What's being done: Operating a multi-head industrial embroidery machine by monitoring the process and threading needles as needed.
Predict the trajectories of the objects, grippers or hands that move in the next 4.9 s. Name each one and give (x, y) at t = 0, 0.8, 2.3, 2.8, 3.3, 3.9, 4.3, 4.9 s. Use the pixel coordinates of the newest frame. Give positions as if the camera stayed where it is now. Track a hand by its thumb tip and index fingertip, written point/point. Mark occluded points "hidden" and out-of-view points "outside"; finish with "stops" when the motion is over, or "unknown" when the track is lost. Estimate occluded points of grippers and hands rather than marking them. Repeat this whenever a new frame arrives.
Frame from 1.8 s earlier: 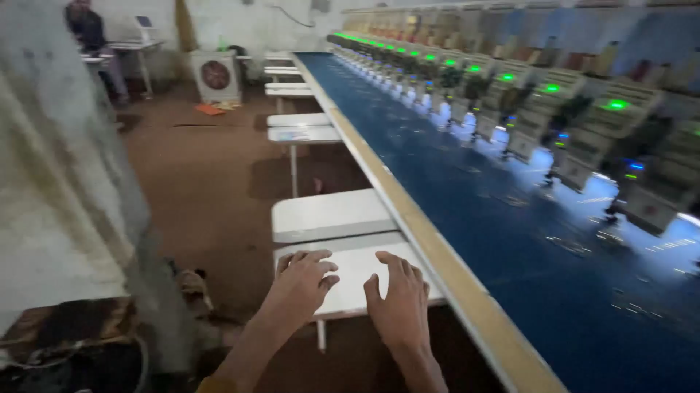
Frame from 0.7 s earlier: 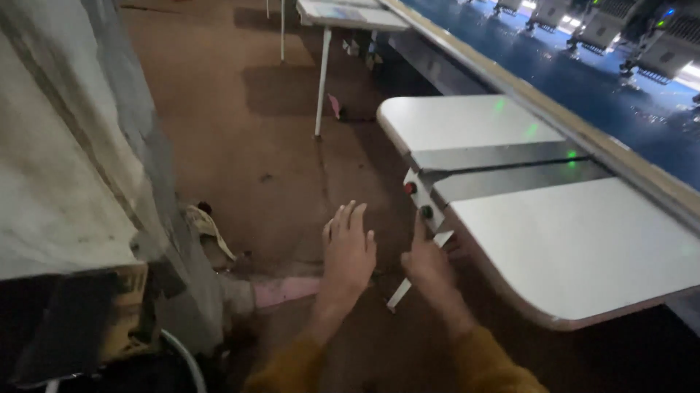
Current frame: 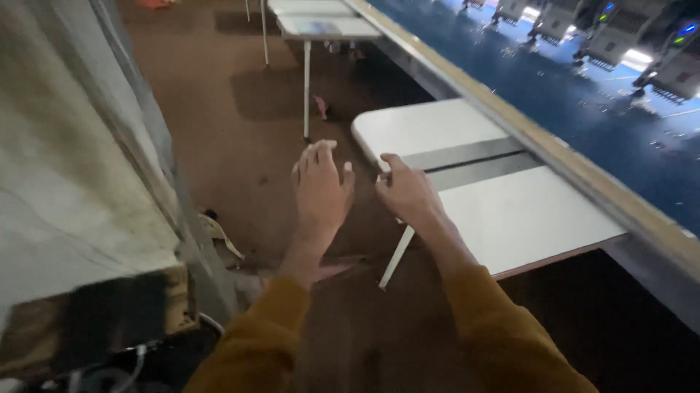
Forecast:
left hand: (346, 165)/(333, 146) outside outside outside outside outside outside outside

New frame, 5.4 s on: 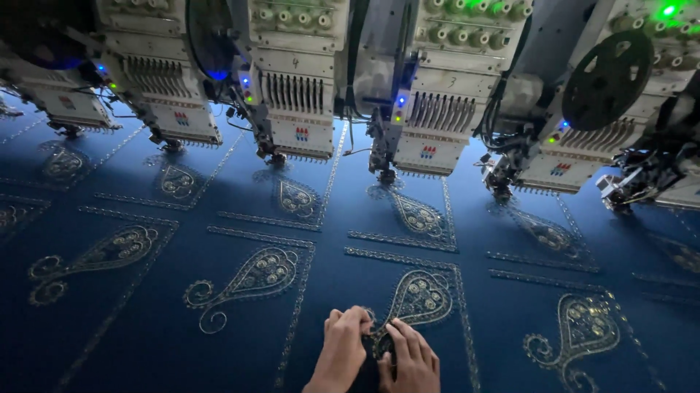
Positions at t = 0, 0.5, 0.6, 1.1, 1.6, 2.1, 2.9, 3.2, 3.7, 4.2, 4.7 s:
left hand: (353, 331)/(366, 330) (359, 316)/(362, 322) (377, 315)/(382, 322) (404, 303)/(410, 304) (412, 297)/(418, 302) (395, 301)/(398, 308) (414, 312)/(411, 299) (420, 295)/(422, 295) (415, 293)/(423, 292) (418, 287)/(422, 293) (413, 284)/(418, 290)
right hand: (381, 354)/(384, 323) (406, 343)/(413, 320) (437, 335)/(450, 315) (454, 321)/(457, 310) (447, 327)/(454, 310) (442, 297)/(439, 287) (432, 289)/(435, 295) (435, 287)/(435, 291) (448, 292)/(442, 297) (445, 290)/(442, 292) (439, 298)/(437, 298)

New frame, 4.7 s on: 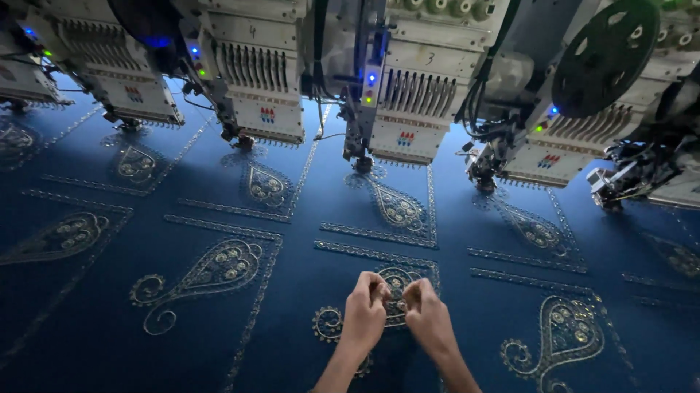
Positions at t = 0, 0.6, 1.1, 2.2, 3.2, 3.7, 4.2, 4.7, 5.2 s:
left hand: (379, 286)/(384, 292) (415, 293)/(422, 297) (429, 284)/(425, 279) (416, 277)/(419, 271) (374, 296)/(371, 291) (377, 306)/(372, 296) (377, 298)/(374, 292) stops
right hand: (409, 300)/(408, 300) (433, 292)/(425, 289) (470, 245)/(469, 246) (465, 244)/(469, 248) (402, 330)/(399, 322) (468, 271)/(470, 262) (463, 244)/(466, 247) (472, 240)/(471, 244) (471, 245)/(467, 240)

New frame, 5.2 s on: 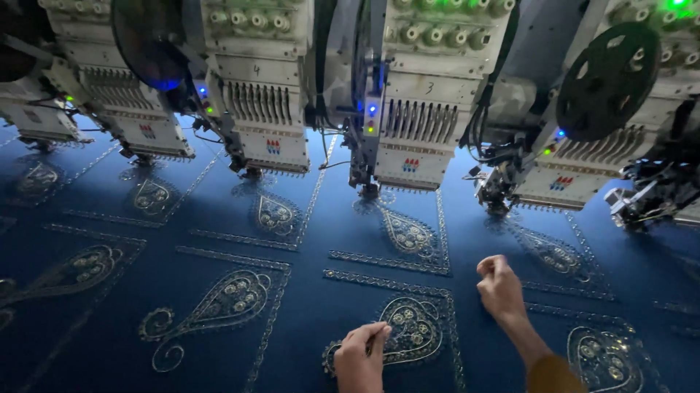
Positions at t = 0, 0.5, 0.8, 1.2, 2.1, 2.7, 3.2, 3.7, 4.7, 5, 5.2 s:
left hand: (387, 331)/(384, 324) (387, 334)/(384, 329) (388, 334)/(386, 328) (389, 334)/(386, 329) (402, 343)/(402, 338) (396, 343)/(405, 346) (378, 354)/(380, 365) (377, 362)/(377, 366) unknown
right hand: (485, 276)/(481, 270) (488, 273)/(487, 276) (495, 282)/(491, 286) (481, 274)/(482, 278) (422, 346)/(422, 345) (430, 345)/(430, 341) (431, 349)/(430, 342) (413, 353)/(410, 350) unknown

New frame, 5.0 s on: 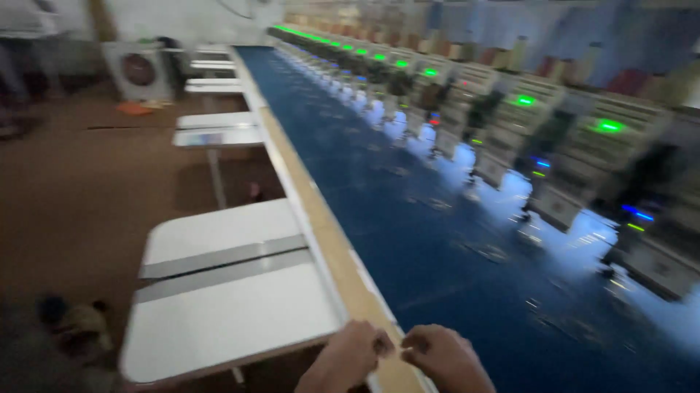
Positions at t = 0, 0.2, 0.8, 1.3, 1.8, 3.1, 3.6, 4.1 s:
left hand: (372, 349)/(391, 362) outside unknown
right hand: (404, 352)/(400, 351) outside/(343, 383) unknown

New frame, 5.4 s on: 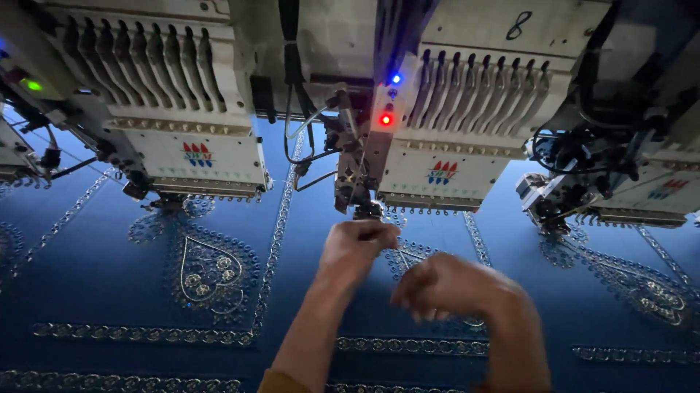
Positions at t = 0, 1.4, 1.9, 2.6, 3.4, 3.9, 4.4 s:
thin embroidery thread: (370, 210) (354, 191) (360, 178) (386, 196) (363, 177) (366, 178) (369, 179)
left hand: (394, 236)/(397, 233) (392, 230)/(394, 238) (388, 197)/(391, 205) (385, 193)/(390, 212) (377, 202)/(383, 208) (385, 210)/(391, 210) (388, 204)/(394, 207)
right hand: (415, 304)/(398, 304) (383, 249)/(375, 229) (437, 233)/(403, 187) (401, 198)/(398, 195) (410, 184)/(409, 180) stops

